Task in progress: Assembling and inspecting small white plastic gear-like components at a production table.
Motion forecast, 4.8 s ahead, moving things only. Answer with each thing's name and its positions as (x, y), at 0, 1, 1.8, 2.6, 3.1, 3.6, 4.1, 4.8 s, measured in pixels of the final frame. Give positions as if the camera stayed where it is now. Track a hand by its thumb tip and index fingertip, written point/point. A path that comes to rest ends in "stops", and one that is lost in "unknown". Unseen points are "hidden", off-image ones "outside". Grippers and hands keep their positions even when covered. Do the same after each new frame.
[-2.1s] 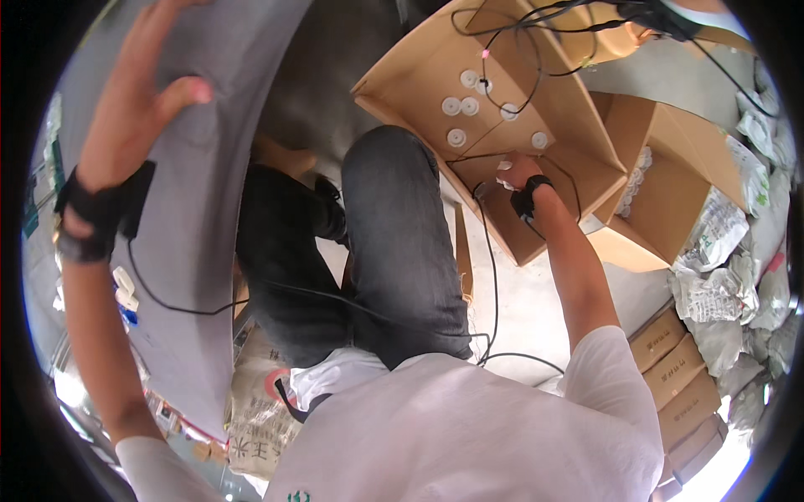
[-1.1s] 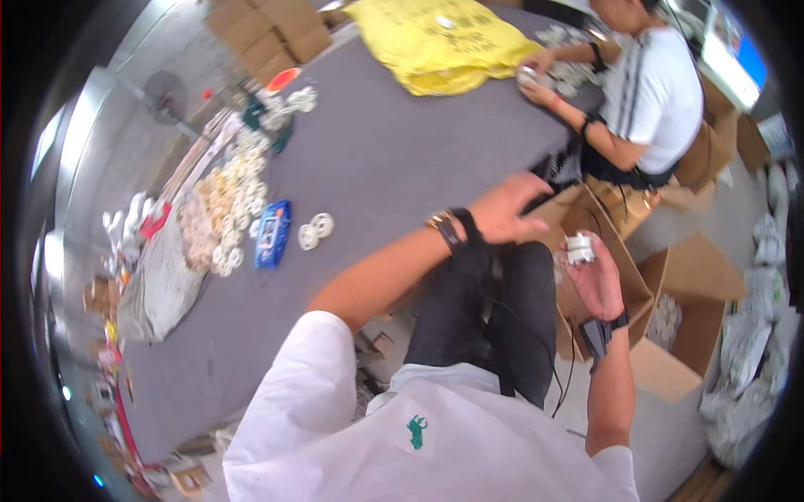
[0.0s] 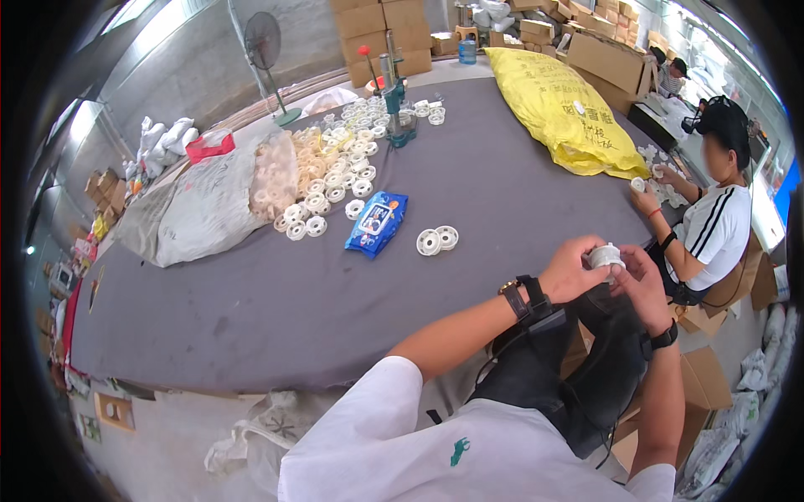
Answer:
stacked pair of white plastic gears: (605, 259) (623, 234) (568, 180) (614, 216) (617, 203) (613, 185) (633, 181) (622, 177)
left hand: (610, 270)/(608, 255) (611, 238)/(607, 229) (560, 207)/(556, 198) (591, 230)/(589, 217) (595, 222)/(595, 211) (591, 214)/(589, 198) (588, 211)/(589, 204) (586, 213)/(587, 206)
right hand: (614, 267)/(613, 251) (618, 237)/(612, 224) (567, 205)/(563, 197) (597, 234)/(595, 223) (599, 227)/(600, 215) (600, 216)/(601, 208) (636, 207)/(639, 207) (623, 210)/(631, 199)

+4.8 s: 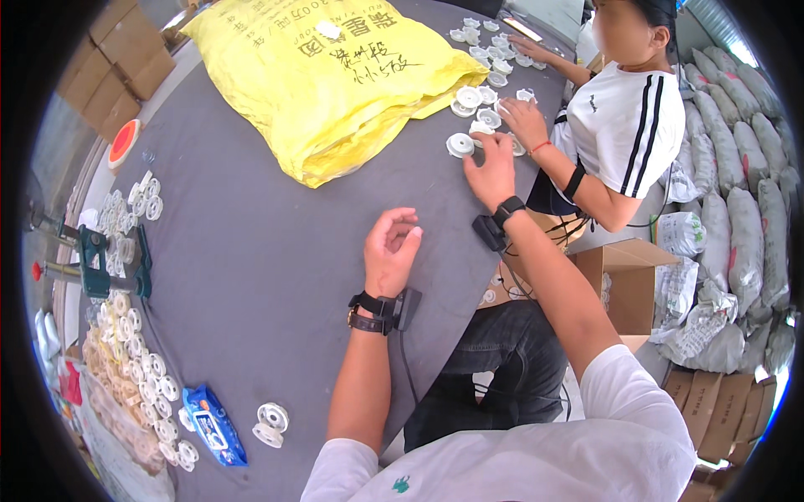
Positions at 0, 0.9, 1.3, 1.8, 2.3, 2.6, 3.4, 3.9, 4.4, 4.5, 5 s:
stacked pair of white plastic gears: (460, 146) (429, 145) (429, 145) (429, 145) (429, 145) (429, 145) (429, 145) (429, 145) (439, 206) (453, 211) (435, 231)
single white plastic gear: (481, 129) (462, 148) stops
right hand: (471, 158)/(478, 133) (472, 158)/(462, 149) (460, 160)/(457, 141) (458, 233)/(454, 224) (443, 246)/(437, 238) (440, 246)/(435, 238) (439, 247)/(433, 239) (448, 243)/(439, 229) (441, 221)/(436, 190) (451, 224)/(448, 191) (438, 243)/(433, 214)

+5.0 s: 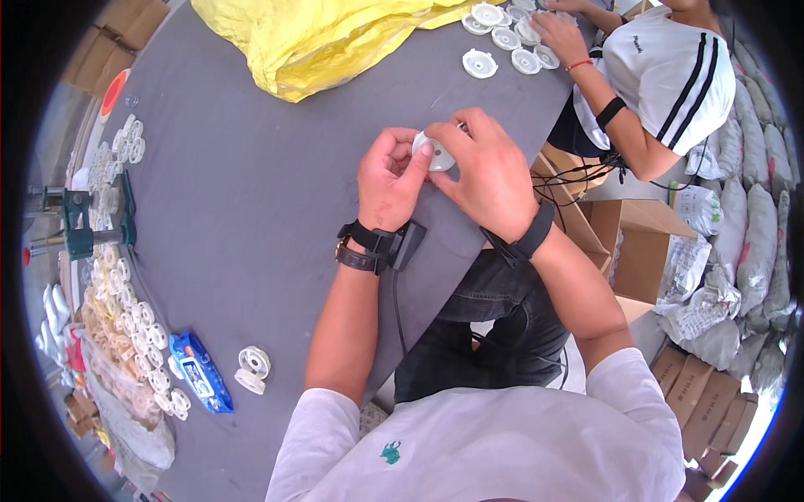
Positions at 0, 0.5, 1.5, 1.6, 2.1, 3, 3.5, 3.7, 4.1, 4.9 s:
stacked pair of white plastic gears: (433, 151) (475, 150) hidden hidden hidden hidden hidden hidden hidden hidden
single white plastic gear: (480, 63) (480, 63) (421, 51) (422, 50) (455, 115) hidden hidden hidden hidden hidden
bunch of white plastic gears: (520, 45) (520, 45) (516, 55) (516, 54) (532, 102) hidden hidden hidden hidden hidden
small bunch of white plastic gears: hidden hidden outside outside outside (456, 31) (543, 154) hidden hidden hidden
yellow woven sack: (320, 35) (320, 35) (320, 35) (320, 35) (320, 35) (320, 35) (320, 35) (320, 35) (320, 35) outside
left hand: (426, 145)/(428, 137) (403, 134)/(418, 139) (417, 149)/(424, 141) (417, 149)/(424, 142) (417, 149)/(425, 143) (418, 153)/(427, 148) (419, 142)/(427, 138) (421, 153)/(428, 147) (429, 154)/(436, 147) (411, 160)/(425, 163)
right hand: (441, 169)/(437, 134) (480, 175)/(481, 136) (421, 87)/(421, 39) (419, 84)/(421, 37) (474, 152)/(469, 121) (444, 44)/(448, 16) (535, 182)/(524, 148) (539, 181)/(537, 156) (364, 71)/(367, 79) (435, 66)/(435, 82)

